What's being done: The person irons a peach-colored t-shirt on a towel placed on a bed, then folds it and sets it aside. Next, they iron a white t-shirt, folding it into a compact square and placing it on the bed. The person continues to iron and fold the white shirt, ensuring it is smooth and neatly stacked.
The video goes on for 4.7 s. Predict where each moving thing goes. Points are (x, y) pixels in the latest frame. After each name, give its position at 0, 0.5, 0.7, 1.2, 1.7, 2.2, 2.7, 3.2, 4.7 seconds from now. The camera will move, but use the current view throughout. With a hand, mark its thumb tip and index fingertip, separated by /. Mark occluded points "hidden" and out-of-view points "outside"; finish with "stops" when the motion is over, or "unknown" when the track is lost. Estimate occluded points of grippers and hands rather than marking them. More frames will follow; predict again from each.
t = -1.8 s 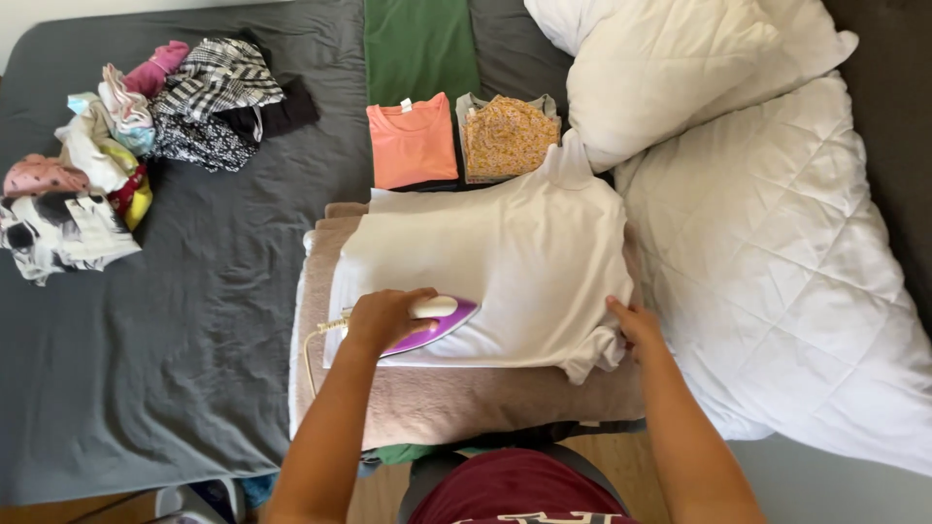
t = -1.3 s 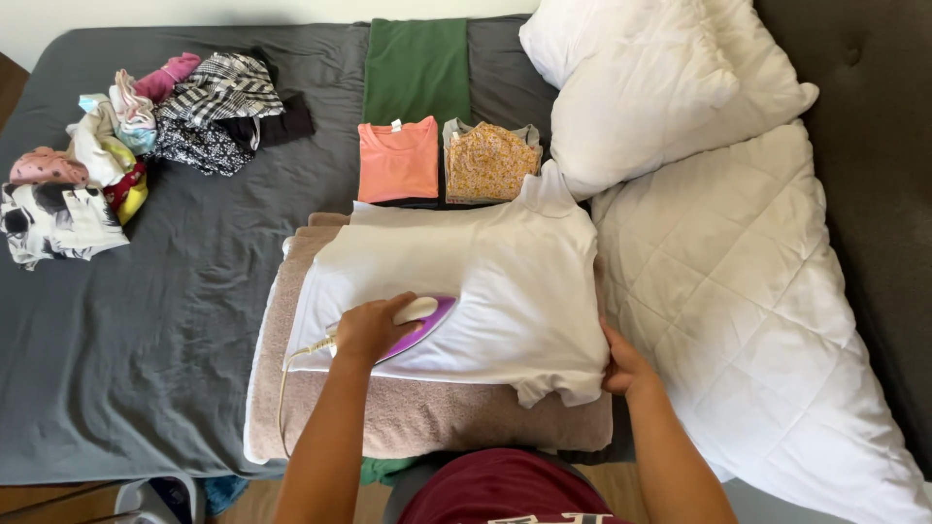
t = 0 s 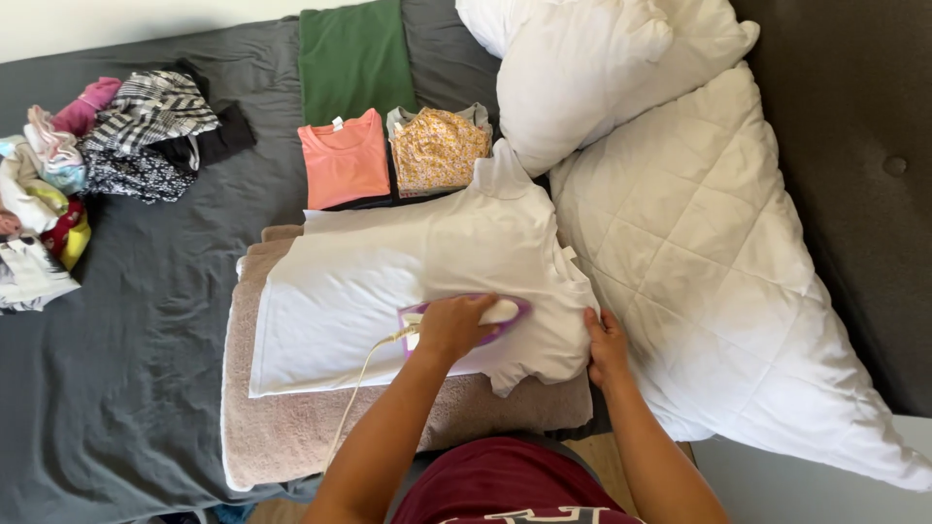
purple and white iron: (466, 320) (353, 332) (292, 340) (447, 402) (432, 424) (432, 424) (429, 419) (414, 327) (389, 362)
white t-shirt: (434, 282) (442, 282) (432, 280) (422, 268) (414, 271) (416, 257) (411, 255) (419, 258) (422, 264)
left hand: (493, 327)/(497, 298) (373, 322)/(351, 303) (301, 325)/(275, 317) (469, 403)/(462, 370) (387, 311)/(386, 316) (382, 306)/(364, 307) (466, 444)/(464, 405) (442, 330)/(444, 298) (420, 352)/(423, 326)
right hand: (590, 306)/(590, 306) (588, 303)/(586, 306) (549, 303)/(553, 308) (542, 254)/(525, 261) (532, 295)/(537, 283) (527, 266)/(558, 253) (471, 337)/(444, 311) (519, 315)/(534, 322) (514, 348)/(519, 354)

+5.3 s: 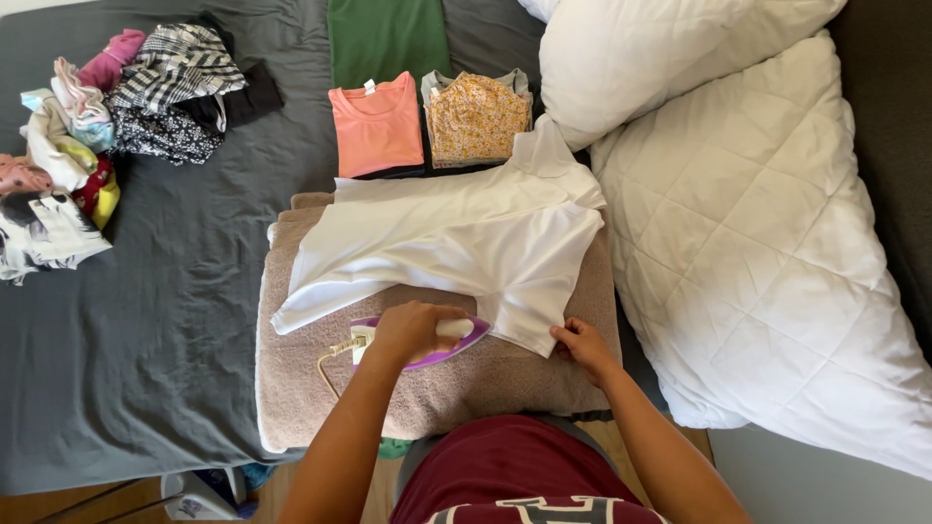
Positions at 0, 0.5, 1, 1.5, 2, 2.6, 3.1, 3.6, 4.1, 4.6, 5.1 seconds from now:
purple and white iron: (418, 338) (446, 342) (434, 362) (423, 373) (384, 385) (384, 385) (389, 391) (425, 310) (403, 305) (286, 333) (226, 325)
white t-shirt: (454, 237) (453, 237) (448, 238) (445, 229) (424, 252) (415, 278) (433, 277) (444, 283) (450, 283) (459, 280) (416, 282)
left hand: (456, 344)/(463, 317) (481, 340)/(490, 315) (467, 387)/(481, 360) (415, 405)/(445, 369) (321, 317)/(337, 282) (295, 375)/(323, 361) (421, 412)/(428, 375) (454, 303)/(443, 281) (426, 290)/(405, 272) (292, 303)/(270, 296) (279, 331)/(274, 338)
right hand: (549, 328)/(557, 336) (549, 332)/(558, 336) (526, 323)/(539, 303) (498, 304)/(479, 279) (507, 337)/(481, 309) (509, 377)/(485, 359) (576, 303)/(590, 295) (576, 306)/(590, 308) (576, 317)/(601, 307) (586, 318)/(616, 296) (441, 394)/(427, 359)

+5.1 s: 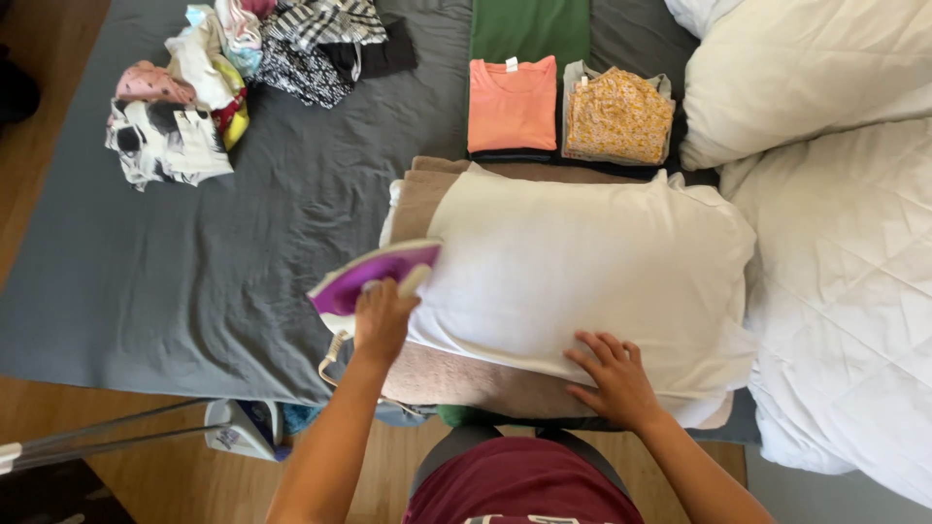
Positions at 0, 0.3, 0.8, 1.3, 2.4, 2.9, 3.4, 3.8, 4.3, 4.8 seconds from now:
purple and white iron: (374, 282) (376, 296) (350, 312) (346, 328) (464, 285) (526, 285) (587, 292) (633, 311) (503, 284) (372, 279)
white t-shirt: (580, 274) (579, 274) (564, 278) (568, 297) (570, 302) (568, 297) (580, 301) (561, 306) (586, 300) (586, 300)
left hand: (413, 298)/(409, 303) (410, 330)/(426, 307) (385, 333)/(386, 341) (377, 357)/(391, 318) (491, 288)/(501, 260) (547, 294)/(559, 265) (605, 306)/(615, 282) (650, 334)/(667, 308) (516, 271)/(501, 245) (400, 261)/(390, 236)
right hand: (571, 388)/(565, 352) (595, 368)/(568, 342) (612, 374)/(571, 348) (577, 413)/(569, 383) (687, 351)/(712, 334) (694, 354)/(714, 353) (721, 347)/(728, 348) (713, 292)/(719, 304) (614, 327)/(615, 295) (546, 338)/(546, 302)

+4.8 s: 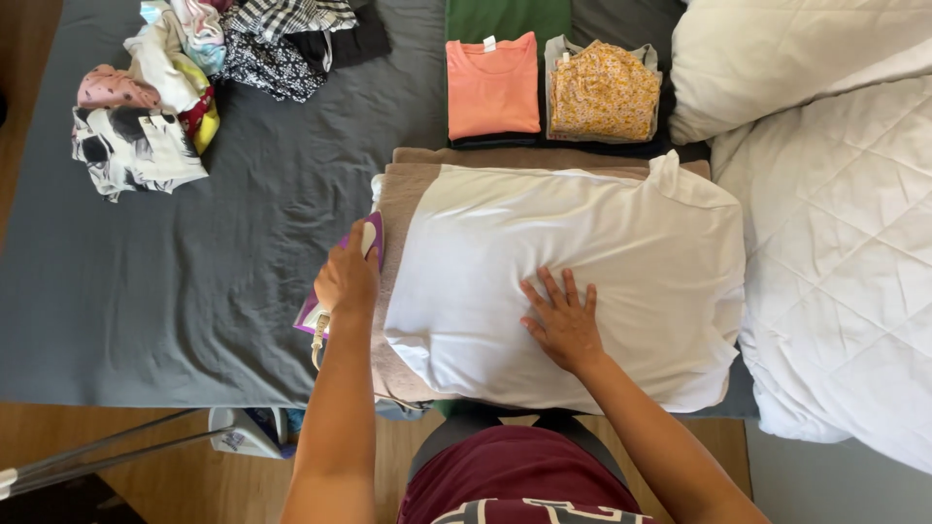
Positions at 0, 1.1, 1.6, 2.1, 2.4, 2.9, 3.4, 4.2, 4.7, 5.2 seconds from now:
purple and white iron: (344, 274) (343, 269) (337, 271) (314, 319) (325, 241) (384, 234) (374, 209) (384, 203) (458, 241) (505, 266)
white t-shirt: (565, 279) (557, 270) (557, 259) (537, 288) (524, 287) (524, 287) (524, 287) (512, 280) (512, 281) (525, 290)
left hand: (372, 252)/(361, 227) (409, 274)/(391, 273) (397, 277)/(384, 271) (369, 319)/(358, 313) (363, 246)/(349, 204) (414, 235)/(419, 205) (403, 200)/(400, 174) (413, 198)/(412, 171) (491, 251)/(499, 219) (532, 276)/(542, 249)
right hand: (524, 323)/(524, 286) (518, 373)/(496, 350) (541, 352)/(521, 306) (495, 384)/(498, 358) (516, 280)/(521, 245) (530, 261)/(558, 235) (559, 242)/(578, 225) (558, 195)/(567, 189) (682, 247)/(708, 249) (698, 255)/(701, 260)

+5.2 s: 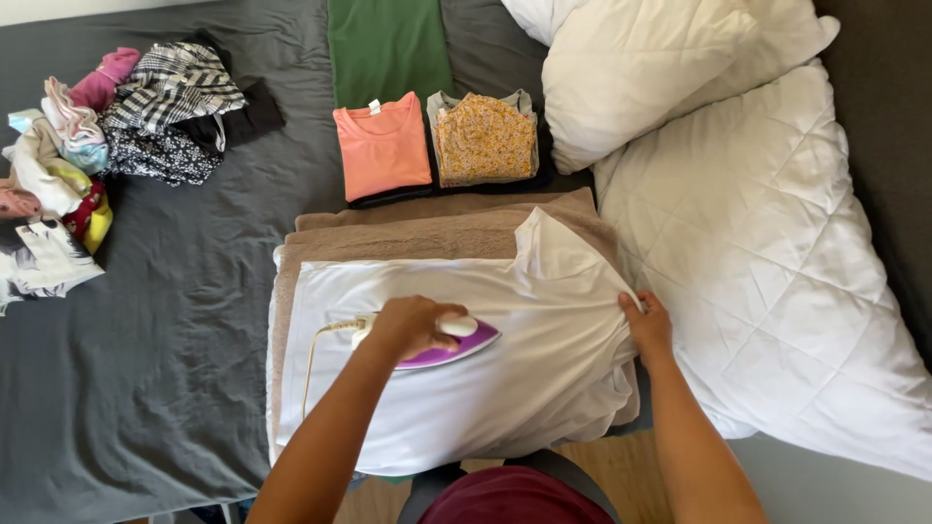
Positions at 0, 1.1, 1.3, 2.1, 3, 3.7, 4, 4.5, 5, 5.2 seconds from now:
purple and white iron: (430, 338) (427, 300) (427, 295) (490, 305) (544, 309) (465, 314) (397, 246) (401, 251) (373, 287) (388, 257)
white t-shirt: (459, 354) (478, 338) (475, 338) (469, 341) (479, 348) (482, 348) (479, 344) (474, 347) (469, 360) (472, 372)
left hand: (456, 345)/(465, 314) (444, 296)/(433, 268) (440, 294)/(431, 265) (519, 312)/(517, 279) (571, 319)/(577, 287) (480, 309)/(474, 278) (425, 251)/(436, 249) (438, 255)/(438, 260) (409, 283)/(405, 284) (422, 261)/(425, 258)
right hand: (621, 293)/(626, 296) (566, 210)/(577, 211) (561, 213)/(564, 211) (621, 288)/(623, 292) (621, 310)/(631, 301) (616, 300)/(615, 281) (593, 264)/(604, 262) (610, 285)/(616, 278) (577, 343)/(587, 332) (564, 294)/(575, 299)

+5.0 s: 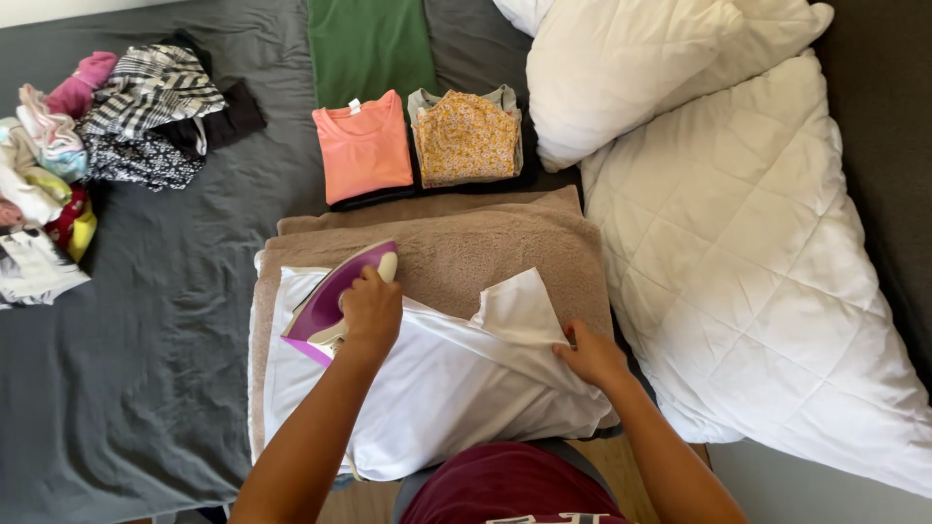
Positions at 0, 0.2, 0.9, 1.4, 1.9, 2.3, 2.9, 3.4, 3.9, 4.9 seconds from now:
purple and white iron: (342, 300) (356, 270) (347, 320) (347, 320) (347, 320) (371, 283) (493, 285) (481, 264) (493, 266) (270, 352)
left hand: (383, 294)/(379, 295) (395, 271)/(398, 268) (447, 293)/(436, 288) (497, 291)/(484, 297) (396, 289)/(370, 269) (394, 277)/(376, 254) (514, 303)/(523, 277) (507, 269)/(509, 242) (523, 270)/(519, 239) (287, 330)/(278, 310)
right hand: (558, 349)/(570, 337) (542, 300)/(555, 304) (542, 286)/(549, 285) (555, 274)/(556, 271) (499, 307)/(498, 281) (556, 310)/(570, 298) (564, 336)/(570, 340) (556, 341)/(564, 342) (568, 346)/(578, 344) (406, 362)/(411, 328)

